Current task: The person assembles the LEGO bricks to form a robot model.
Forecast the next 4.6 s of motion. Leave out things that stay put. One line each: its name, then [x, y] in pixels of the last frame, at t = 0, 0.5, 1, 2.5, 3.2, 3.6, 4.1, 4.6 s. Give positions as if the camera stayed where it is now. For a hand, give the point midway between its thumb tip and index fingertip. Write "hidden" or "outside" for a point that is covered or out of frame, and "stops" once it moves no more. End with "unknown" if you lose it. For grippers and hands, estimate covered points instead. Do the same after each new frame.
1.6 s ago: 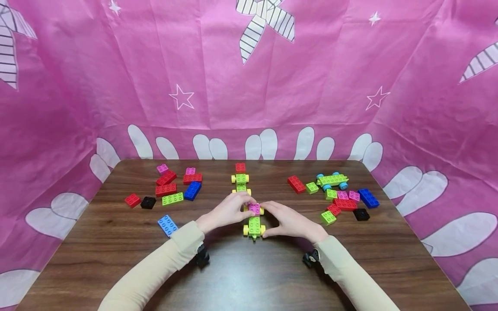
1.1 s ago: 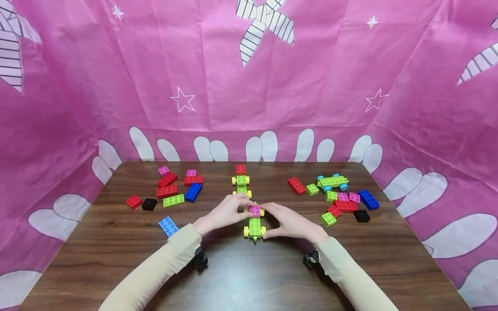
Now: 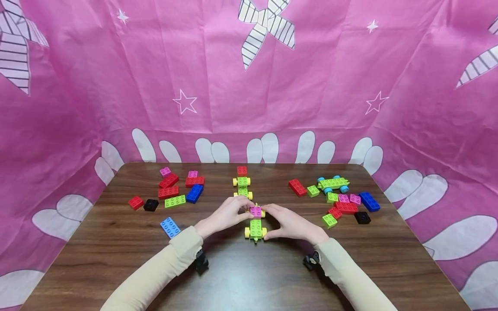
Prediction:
long lime green plate: [175, 200] [175, 200] [175, 200] [177, 201] [178, 206] [179, 207] [185, 212] [200, 220]
left hand: [259, 213] [259, 214] [254, 213] [180, 206] [181, 211] [181, 213] [186, 217] [202, 225]

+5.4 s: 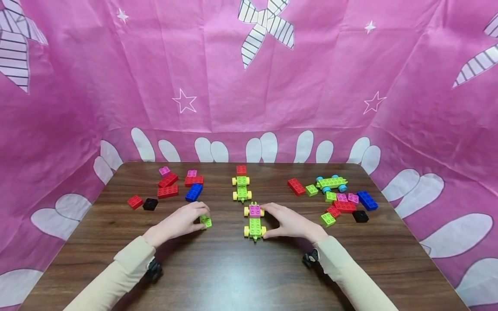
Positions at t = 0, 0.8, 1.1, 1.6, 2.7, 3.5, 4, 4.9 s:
long lime green plate: [205, 220] [209, 216] [208, 216] [209, 216] [228, 210] [246, 210] [251, 209] [255, 209]
left hand: [211, 226] [214, 219] [214, 219] [214, 219] [233, 212] [252, 213] [257, 212] [261, 211]

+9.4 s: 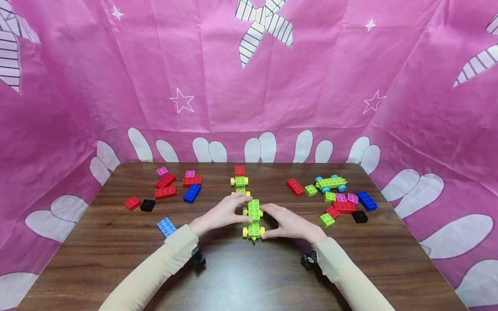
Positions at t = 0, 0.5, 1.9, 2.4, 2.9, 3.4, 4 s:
left hand: [257, 211] [255, 211] [169, 189] [139, 195] [132, 204] [132, 205] [138, 197]

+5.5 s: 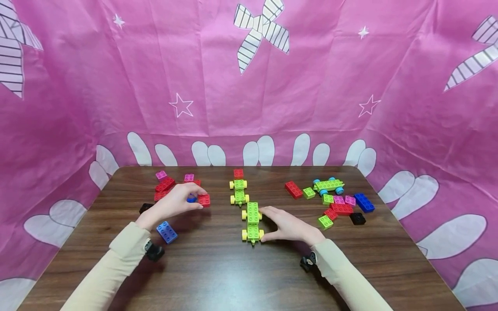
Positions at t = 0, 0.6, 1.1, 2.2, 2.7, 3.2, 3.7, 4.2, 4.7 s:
small red square brick: [204, 200] [223, 200] [236, 200] [248, 202] [250, 203] stops
left hand: [208, 203] [227, 203] [242, 204] [253, 204] [255, 204] stops

